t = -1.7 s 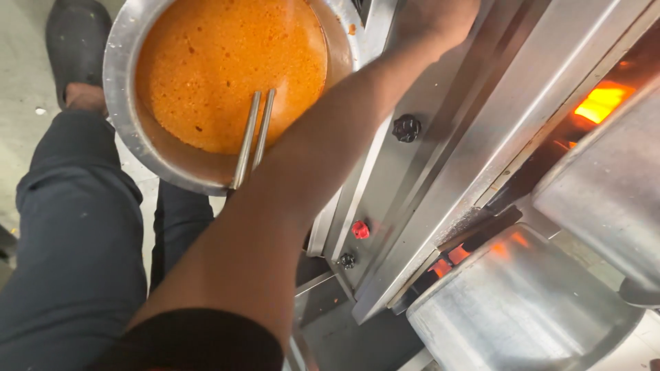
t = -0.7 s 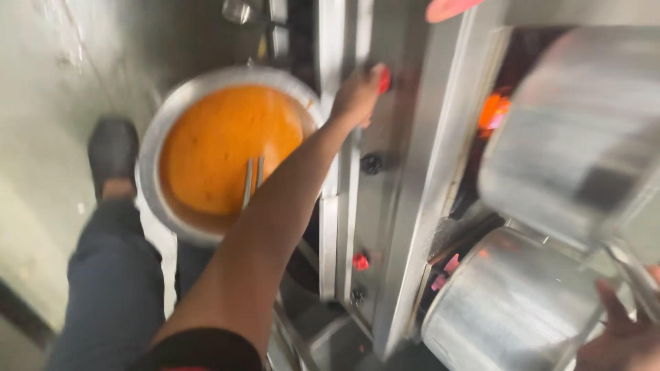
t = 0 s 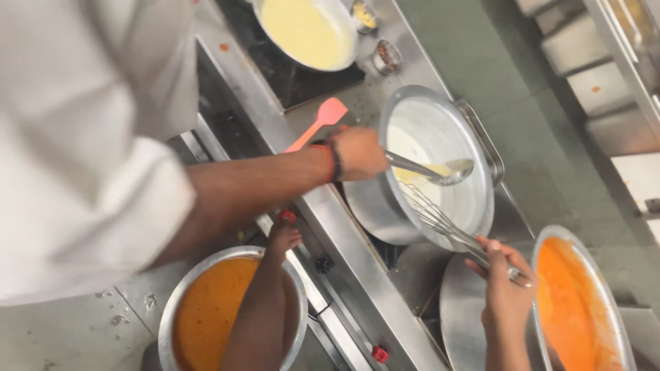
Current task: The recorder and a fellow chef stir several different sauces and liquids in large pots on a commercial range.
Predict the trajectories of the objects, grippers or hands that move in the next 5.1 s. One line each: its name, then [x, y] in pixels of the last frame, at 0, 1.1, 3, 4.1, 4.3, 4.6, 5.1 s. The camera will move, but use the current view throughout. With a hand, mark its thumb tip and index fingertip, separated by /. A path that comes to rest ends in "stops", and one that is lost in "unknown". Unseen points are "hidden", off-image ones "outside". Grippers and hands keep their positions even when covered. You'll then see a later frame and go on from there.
metal wire whisk: [461, 237] [431, 240] [434, 247] [404, 193] stops
red stove knob: [288, 216] [289, 233] stops
left hand: [288, 219]/[292, 223] outside unknown
right hand: [496, 244]/[483, 247] [515, 243]/[511, 248] [517, 281]/[496, 286] outside outside outside outside

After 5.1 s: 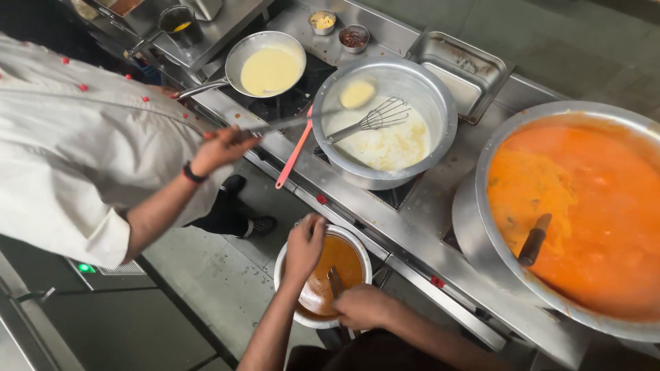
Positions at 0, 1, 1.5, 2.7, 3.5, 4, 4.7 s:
metal wire whisk: [367, 122] [367, 122] [367, 122] [408, 131] [408, 123] [413, 146] [409, 144]
left hand: [323, 220]/[325, 223] [321, 192]/[322, 192] [325, 199]/[320, 193] unknown

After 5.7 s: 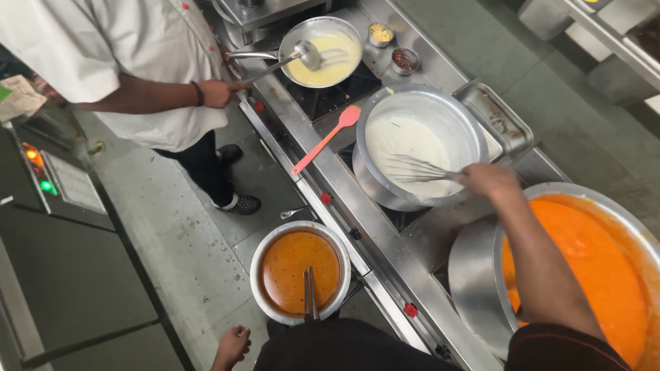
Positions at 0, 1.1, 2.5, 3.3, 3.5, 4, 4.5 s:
metal wire whisk: [438, 173] [455, 183] [449, 195] [443, 170] [435, 194] [403, 153] [464, 175]
right hand: [451, 177]/[455, 172] [466, 198]/[472, 193] [466, 202]/[470, 192] [453, 188]/[457, 182] [458, 199]/[462, 190] [425, 162]/[424, 150] [474, 177]/[483, 173]

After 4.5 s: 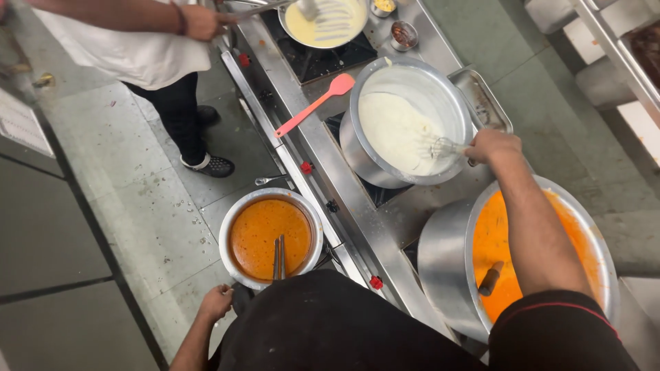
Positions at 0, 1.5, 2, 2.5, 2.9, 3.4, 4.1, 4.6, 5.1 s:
metal wire whisk: [454, 148] [430, 107] [440, 123] [416, 119] [408, 137] [424, 145] [412, 113] [414, 113] [409, 137]
ladle with dark wooden handle: [491, 278] [491, 278] [491, 278] [491, 278] [491, 278] [491, 278] [491, 278] [491, 278] [495, 259]
left hand: [233, 289]/[232, 293] [241, 285]/[235, 286] [233, 277]/[234, 282] [262, 222]/[259, 227] [406, 152]/[411, 131] [440, 142]/[428, 147] [417, 99]/[408, 112] [430, 118]/[413, 126] [422, 117]/[407, 129]
right hand: [464, 152]/[472, 148] [456, 82]/[454, 93] [468, 100]/[466, 107] [424, 102]/[418, 113] [400, 127]/[407, 128] [409, 255]/[408, 251] [378, 264]/[375, 260] [379, 269]/[378, 262] [484, 274]/[489, 258]

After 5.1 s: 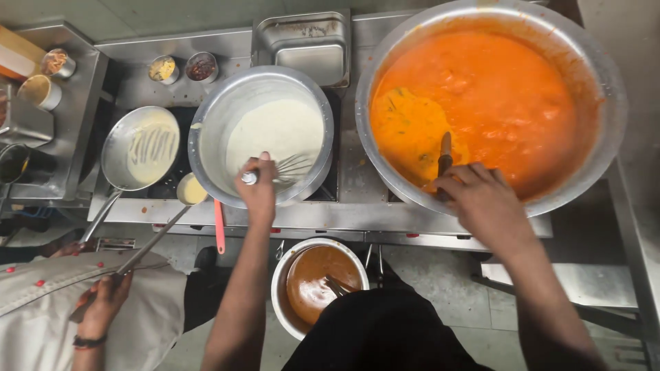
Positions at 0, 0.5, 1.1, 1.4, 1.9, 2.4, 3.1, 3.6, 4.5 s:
metal wire whisk: [278, 171] [286, 172] [250, 158] [281, 177] [262, 138] [275, 148] [281, 156] [278, 152] [304, 138]
ladle with dark wooden handle: [444, 163] [517, 141] [515, 76] [492, 137] [534, 187] [517, 121] [462, 171] stops
left hand: [264, 150]/[269, 169] [275, 154]/[279, 172] [250, 140]/[253, 155] [262, 162]/[271, 175] [260, 121]/[261, 137] [270, 138]/[277, 153] [283, 142]/[283, 156] [282, 202]/[260, 191] [301, 346]/[308, 348]
right hand: [439, 208]/[429, 190] [513, 179]/[514, 159] [527, 62]/[537, 66] [483, 147]/[503, 154] [603, 198]/[587, 208] [536, 118]/[533, 127] [397, 202]/[392, 192] [279, 153]/[276, 144] [296, 124]/[305, 134]

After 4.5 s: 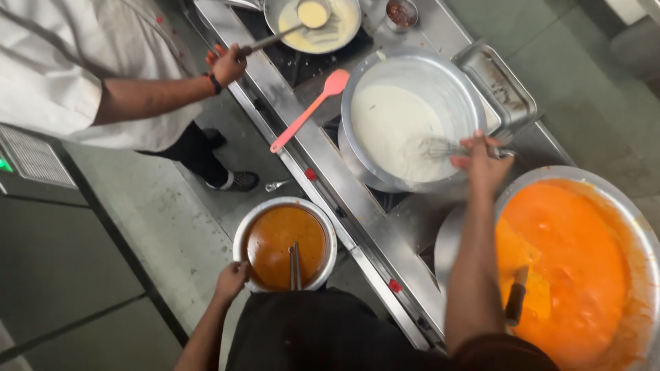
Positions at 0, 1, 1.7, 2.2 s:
metal wire whisk: [459, 150] [452, 159] [443, 148] [462, 129]
left hand: [247, 266]/[247, 273] [238, 285]/[237, 289] [242, 285]/[238, 285] [245, 286]/[243, 287]
right hand: [469, 137]/[462, 148] [466, 129]/[463, 139] [464, 121]/[462, 129] [467, 114]/[463, 126]

